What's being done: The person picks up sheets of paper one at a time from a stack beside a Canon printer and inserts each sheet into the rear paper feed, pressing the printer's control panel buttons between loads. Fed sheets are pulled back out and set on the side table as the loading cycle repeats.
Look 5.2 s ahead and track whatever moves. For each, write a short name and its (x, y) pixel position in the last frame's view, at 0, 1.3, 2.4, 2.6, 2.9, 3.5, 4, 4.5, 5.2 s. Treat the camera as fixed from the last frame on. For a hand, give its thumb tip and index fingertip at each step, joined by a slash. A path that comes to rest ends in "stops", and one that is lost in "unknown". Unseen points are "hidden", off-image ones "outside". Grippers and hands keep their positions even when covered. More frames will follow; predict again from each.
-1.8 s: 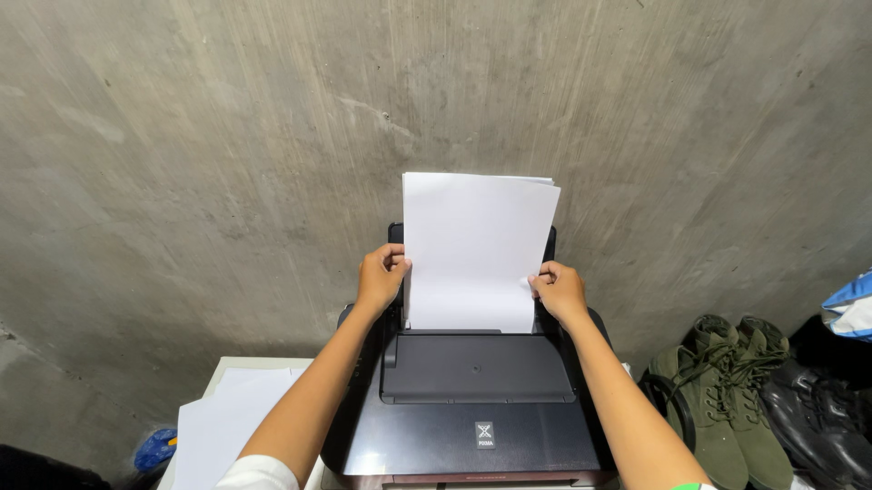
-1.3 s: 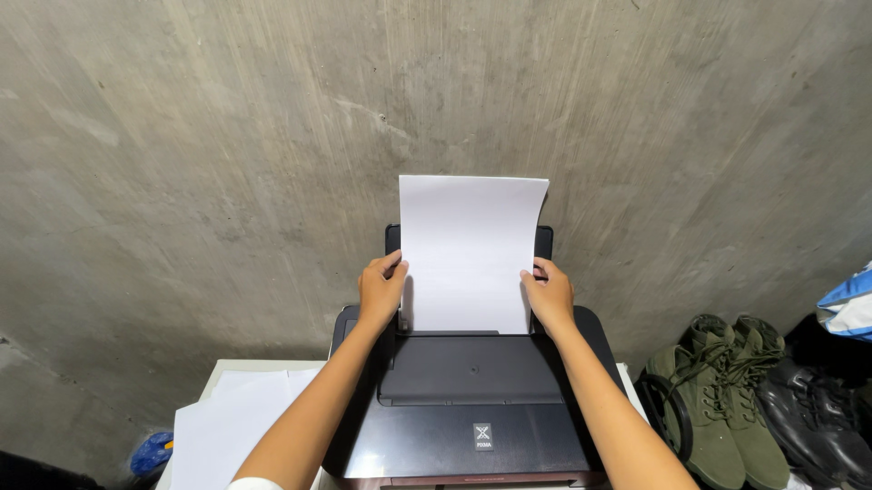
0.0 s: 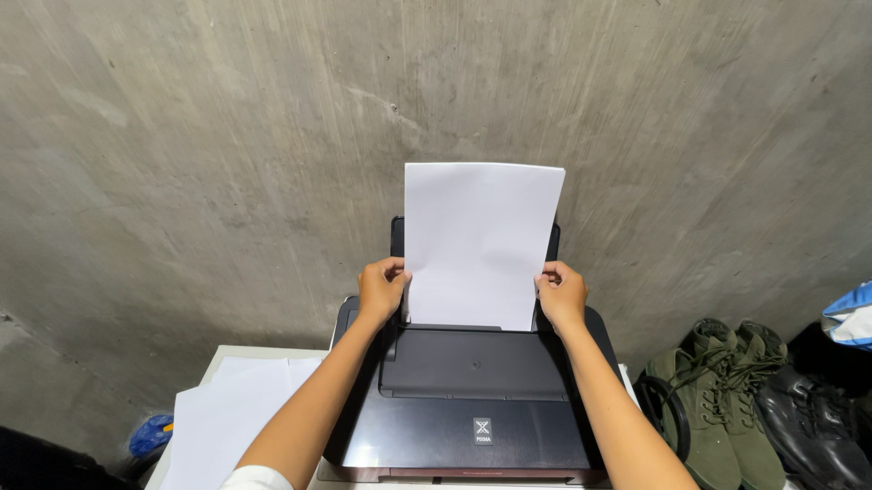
left hand: (407, 274)/(408, 265) (400, 279)/(403, 272) (264, 426)/(261, 415) (277, 454)/(274, 439) (286, 457)/(282, 441) (315, 480)/(291, 443) (324, 480)/(292, 454) (283, 453)/(282, 455) outside
right hand: (537, 274)/(537, 272) (536, 282)/(539, 276) (303, 402)/(278, 410) (251, 448)/(252, 447) (284, 484)/(279, 459) (258, 489)/(259, 471) outside (293, 417)/(305, 420) (302, 439)/(305, 441)

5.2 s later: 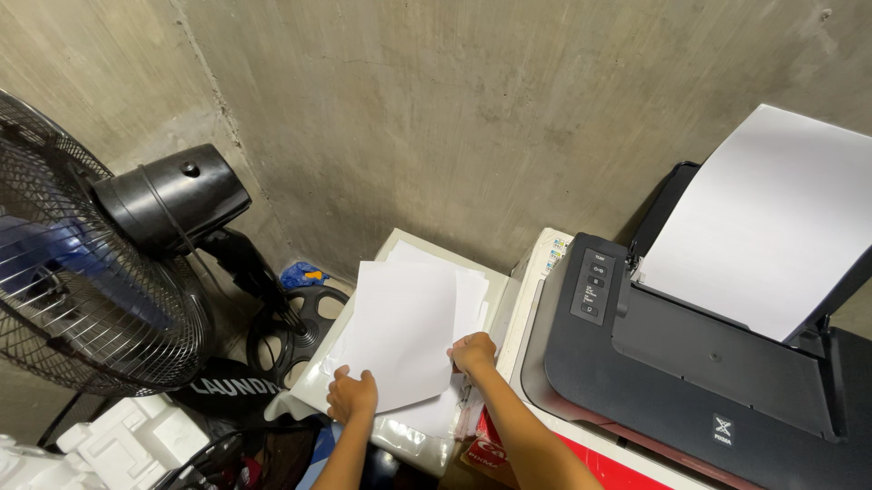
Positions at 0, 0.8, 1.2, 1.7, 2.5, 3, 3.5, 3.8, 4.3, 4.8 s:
white paper sheet: (401, 333) (405, 339) (407, 340) (401, 336) (402, 336) (403, 337) (412, 335) (448, 307) (600, 322) (716, 263)
left hand: (366, 375)/(344, 370) (354, 387)/(348, 363) (354, 385)/(352, 366) (442, 354)/(437, 351) (443, 359)/(442, 353) (440, 362)/(442, 356) (427, 358)/(425, 352) (407, 339)/(396, 343) (536, 297)/(528, 274) (657, 242)/(647, 225)
right hand: (450, 352)/(454, 355) (456, 354)/(460, 332) (458, 356)/(461, 334) (445, 350)/(445, 345) (451, 348)/(447, 349) (453, 352)/(449, 347) (458, 343)/(459, 330) (488, 285)/(482, 275) (687, 330)/(681, 324) (776, 334)/(776, 333)

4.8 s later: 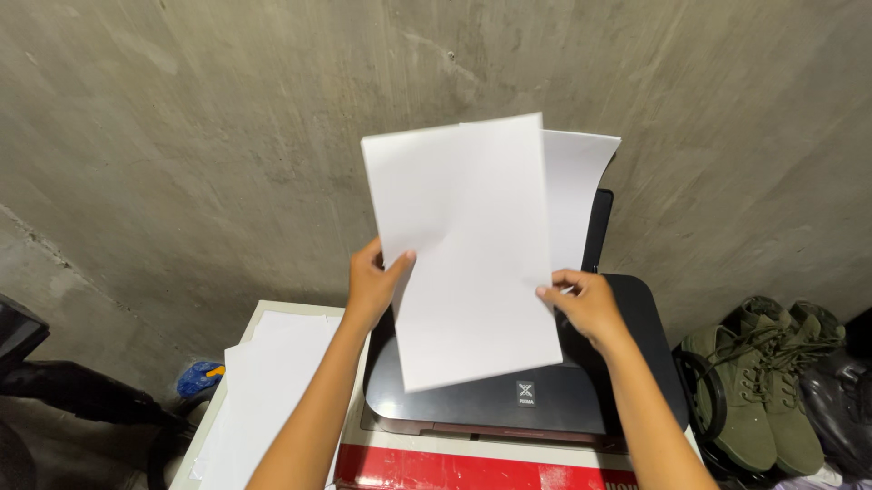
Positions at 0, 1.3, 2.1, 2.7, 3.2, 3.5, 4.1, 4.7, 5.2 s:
white paper sheet: (466, 253) (531, 194) (513, 217) (514, 217) (514, 221) (516, 214) stops
white paper sheet: (277, 415) (277, 415) (277, 415) (277, 415) (277, 415) (277, 415) (277, 415) (277, 415) (266, 431)
left hand: (412, 254)/(407, 241) (459, 190)/(463, 175) (439, 230)/(433, 206) (439, 251)/(435, 231) (441, 243)/(436, 223) (400, 241)/(400, 228) (296, 394)/(290, 392) (351, 428)/(318, 415) (324, 416)/(326, 423)
right hand: (538, 291)/(541, 289) (582, 249)/(579, 252) (569, 259)/(581, 241) (565, 260)/(577, 241) (562, 261)/(582, 241) (547, 261)/(569, 237) (392, 327)/(393, 309) (386, 329)/(386, 312) (386, 328)/(385, 312)

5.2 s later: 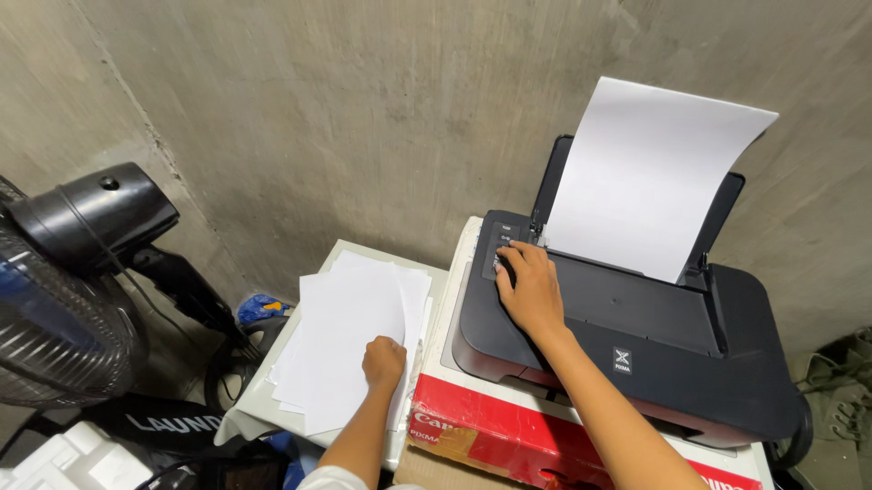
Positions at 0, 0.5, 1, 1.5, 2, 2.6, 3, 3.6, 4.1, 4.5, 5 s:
white paper sheet: (352, 344) (447, 208) (573, 224) (683, 193) (712, 168) (700, 178) (691, 186) (683, 184) (675, 186) (670, 191) (662, 194)
left hand: (398, 348)/(398, 355) (483, 267)/(477, 268) (490, 226)/(463, 207) (571, 189)/(564, 183) (597, 160)/(592, 160) (600, 142)/(598, 141) (603, 137)/(596, 149) (593, 152)/(583, 170) (584, 168)/(576, 186) (581, 176)/(573, 188) (569, 175)/(562, 169)
right hand: (500, 269)/(501, 255) (473, 230)/(481, 232) (618, 244)/(617, 242) (711, 231)/(709, 233) (737, 213)/(738, 220) (744, 197)/(742, 213) (752, 187)/(735, 207) (736, 202)/(716, 226) (719, 217)/(706, 243) (710, 231)/(704, 249) (717, 227)/(725, 221)

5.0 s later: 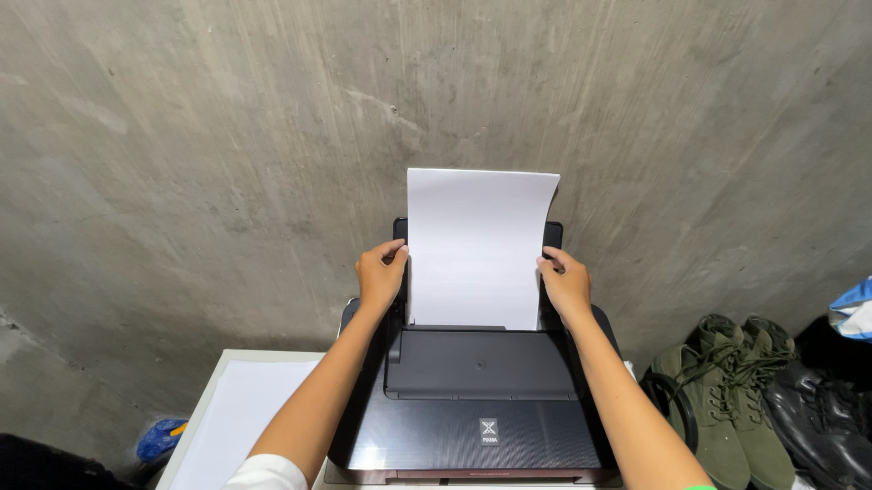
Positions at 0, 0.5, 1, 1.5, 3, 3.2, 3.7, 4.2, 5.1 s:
white paper sheet: (243, 422) (243, 422) (243, 422) (243, 422) (243, 422) (243, 422) (243, 422) (173, 487) (330, 312)
left hand: (405, 247)/(401, 241) (403, 221)/(391, 201) (414, 223)/(397, 204) (413, 218)/(397, 180) (282, 379)/(274, 370) (297, 434)/(286, 428) (318, 489)/(300, 465) (309, 481)/(300, 482) (405, 313)/(399, 314)
right hand: (538, 260)/(547, 251) (541, 230)/(560, 214) (533, 225)/(561, 198) (537, 215)/(550, 176) (363, 333)/(363, 317) (327, 360)/(326, 345) (326, 361)/(328, 353) (329, 362)/(330, 356) (416, 287)/(420, 280)

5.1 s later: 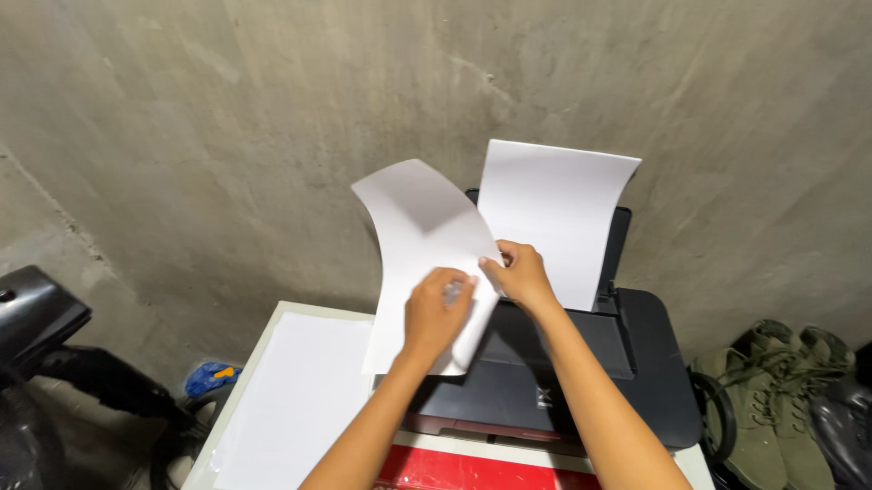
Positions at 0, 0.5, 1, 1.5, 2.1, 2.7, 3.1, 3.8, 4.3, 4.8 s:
white paper sheet: (431, 265) (538, 255) (575, 180) (574, 188) (555, 223) (548, 231) (546, 232) (542, 230) (542, 222) (542, 222)
left hand: (472, 282)/(465, 283) (457, 257)/(451, 243) (486, 187)/(484, 178) (490, 188)/(488, 181) (478, 232)/(478, 227) (474, 238)/(468, 224) (476, 245)/(469, 233) (474, 253)/(467, 238) (450, 251)/(445, 238) (325, 342)/(321, 338)
right hand: (479, 260)/(481, 254) (583, 260)/(581, 251) (612, 217)/(616, 212) (615, 220)/(619, 213) (595, 259)/(598, 258) (596, 261)/(609, 249) (602, 260)/(612, 252) (598, 264)/(606, 259) (578, 267)/(606, 249) (425, 303)/(428, 284)

